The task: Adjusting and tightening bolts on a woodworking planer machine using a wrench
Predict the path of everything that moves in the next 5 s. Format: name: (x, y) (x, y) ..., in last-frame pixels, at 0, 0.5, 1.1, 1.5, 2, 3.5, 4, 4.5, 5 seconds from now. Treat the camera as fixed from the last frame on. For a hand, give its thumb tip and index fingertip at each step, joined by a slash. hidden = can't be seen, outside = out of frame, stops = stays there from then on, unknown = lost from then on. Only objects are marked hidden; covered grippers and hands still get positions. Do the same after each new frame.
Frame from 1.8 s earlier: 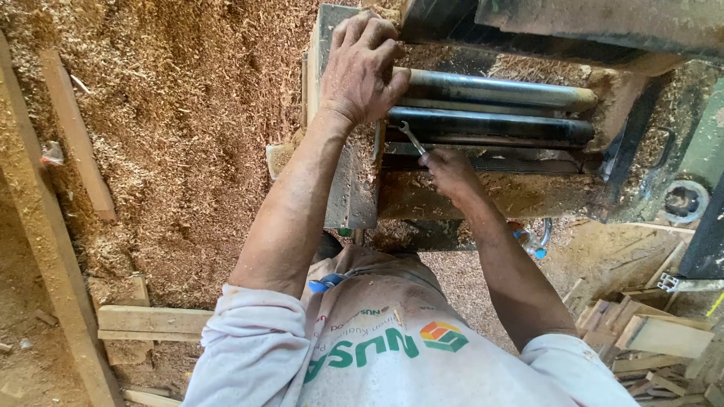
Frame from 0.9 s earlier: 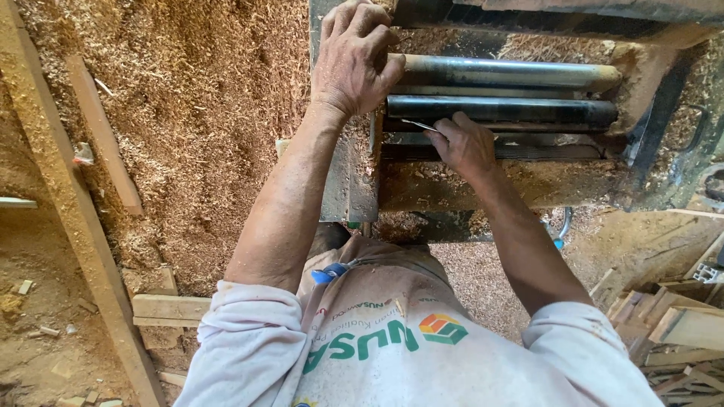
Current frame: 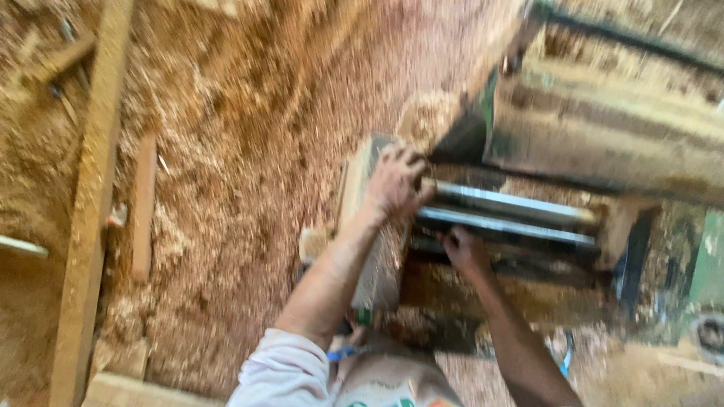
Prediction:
small silver wrench: (437, 235) (429, 235) (485, 300) (522, 345) (619, 362) (598, 274) (595, 269) (592, 264) (583, 264)
left hand: (427, 182)/(422, 175) (431, 190)/(423, 177) (432, 192)/(429, 184) (447, 195)/(443, 177) (473, 228)/(460, 217) (472, 249)/(474, 226) (466, 252)/(467, 218) (461, 252)/(458, 221) (446, 236)/(463, 220)
right hand: (442, 241)/(449, 247) (436, 235)/(446, 251) (427, 261)/(427, 261) (525, 357)/(516, 355) (624, 378)/(612, 376) (595, 286)/(599, 283) (594, 281)/(595, 280) (596, 266)/(601, 267) (574, 274)/(575, 277)

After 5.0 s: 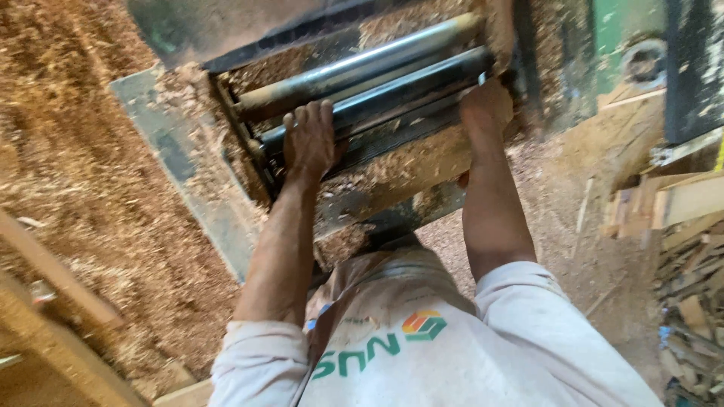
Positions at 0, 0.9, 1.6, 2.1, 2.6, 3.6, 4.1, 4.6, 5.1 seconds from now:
small silver wrench: (482, 79) (483, 84) (474, 77) (470, 86) (464, 85) (463, 89) (454, 86) (453, 92) (447, 100)
left hand: (323, 138)/(326, 110) (353, 142)/(327, 107) (351, 144)/(330, 106) (350, 144)/(329, 108) (331, 131)/(329, 108) (353, 146)/(332, 107) stops
right hand: (477, 96)/(480, 98) (498, 85)/(495, 83) (482, 69)/(488, 73) (477, 89)/(479, 100) (466, 90)/(466, 103) (469, 92)/(472, 89) (458, 85)/(471, 93) (461, 88)/(469, 105) (461, 108)/(461, 125)

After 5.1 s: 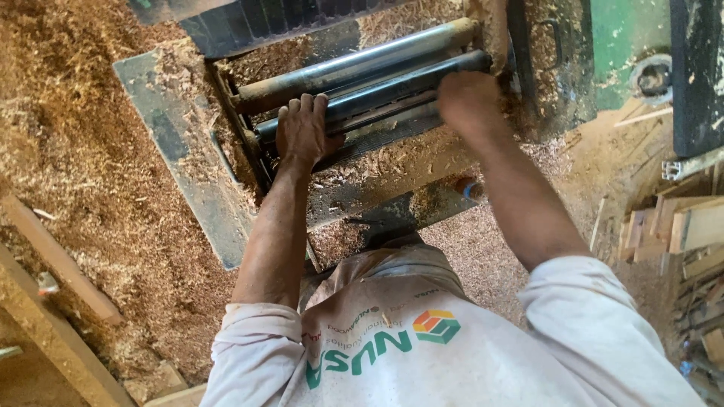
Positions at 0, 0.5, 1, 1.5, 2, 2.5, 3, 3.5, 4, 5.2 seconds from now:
small silver wrench: (438, 95) (431, 102) (433, 97) (429, 93) (426, 95) (419, 104) (410, 108) (401, 112) (410, 109) (413, 101)
left hand: (344, 140)/(325, 103) (328, 131)/(311, 101) (244, 88)/(186, 73) (201, 88)/(169, 81) (200, 85)/(171, 80) (197, 95)/(172, 91) (198, 99)/(176, 95) (198, 94)/(181, 94) (196, 97)/(182, 92) (195, 95)/(189, 95)
right hand: (452, 103)/(452, 118) (450, 108)/(447, 107) (444, 98)/(442, 96) (439, 92)/(443, 94) (430, 95)/(438, 99) (420, 107)/(426, 105) (409, 129)/(413, 139) (404, 123)/(412, 126) (414, 115)/(424, 122) (421, 99)/(432, 99)

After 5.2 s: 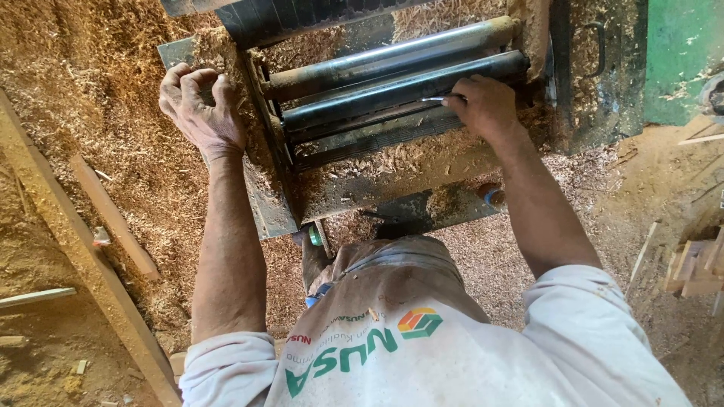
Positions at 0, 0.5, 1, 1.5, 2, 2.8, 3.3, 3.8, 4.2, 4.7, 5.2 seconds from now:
small silver wrench: (437, 99) (437, 99) (443, 101) (425, 111) (426, 111) (415, 105) hidden hidden hidden hidden hidden
left hand: (220, 78)/(216, 78) (222, 79)/(215, 77) (222, 80)/(214, 76) (219, 81)/(211, 75) (217, 76)/(208, 73) (217, 78)/(208, 75) (220, 81)/(212, 77) (220, 74)/(213, 71) (220, 60)/(213, 60) (219, 75)/(211, 73) (223, 79)/(215, 77)
right hand: (445, 98)/(457, 99) (440, 98)/(455, 99) (455, 105)/(463, 107) (432, 117)/(432, 116) (430, 118)/(428, 111) (420, 124)/(425, 96) (424, 97)/(427, 99) (402, 86)/(407, 103) (369, 89)/(378, 109) (353, 105)/(362, 111) (352, 130)/(371, 134)

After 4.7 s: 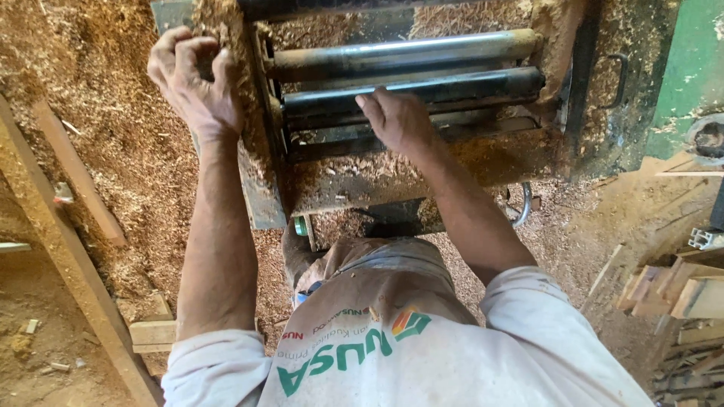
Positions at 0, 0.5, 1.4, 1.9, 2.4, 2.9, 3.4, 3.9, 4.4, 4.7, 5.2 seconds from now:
right hand: (362, 102)/(370, 109) (357, 128)/(377, 136) (380, 124)/(392, 138) (373, 126)/(388, 138) (357, 115)/(377, 132) (357, 103)/(373, 123) (429, 51)/(418, 76) (455, 65)/(431, 94) (434, 109)/(443, 119) (433, 118)/(439, 113) (437, 121)/(436, 117)

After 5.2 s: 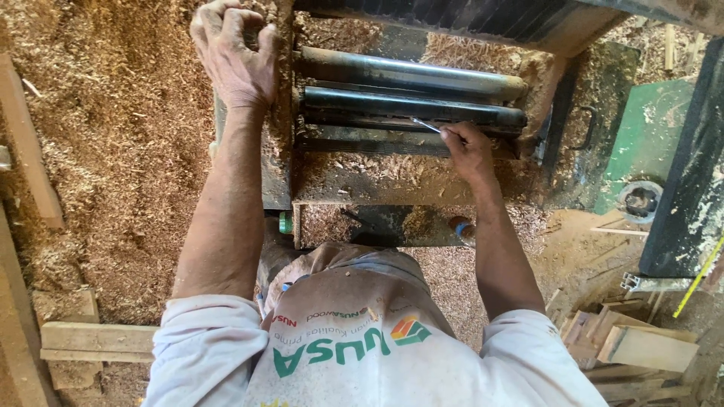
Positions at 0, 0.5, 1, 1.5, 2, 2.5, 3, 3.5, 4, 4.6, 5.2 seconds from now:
small silver wrench: (430, 127) (421, 121) (414, 123) (397, 122) (392, 120) (387, 119) (395, 131) (397, 126) hidden hidden hidden
right hand: (443, 133)/(441, 130) (430, 124)/(432, 129) (423, 126)/(423, 132) (409, 133)/(401, 153) (389, 142)/(388, 158) (396, 140)/(395, 153) (397, 148)/(403, 151) (407, 138)/(408, 151) (405, 147)/(400, 155) (375, 117)/(374, 114) (363, 101)/(360, 121)

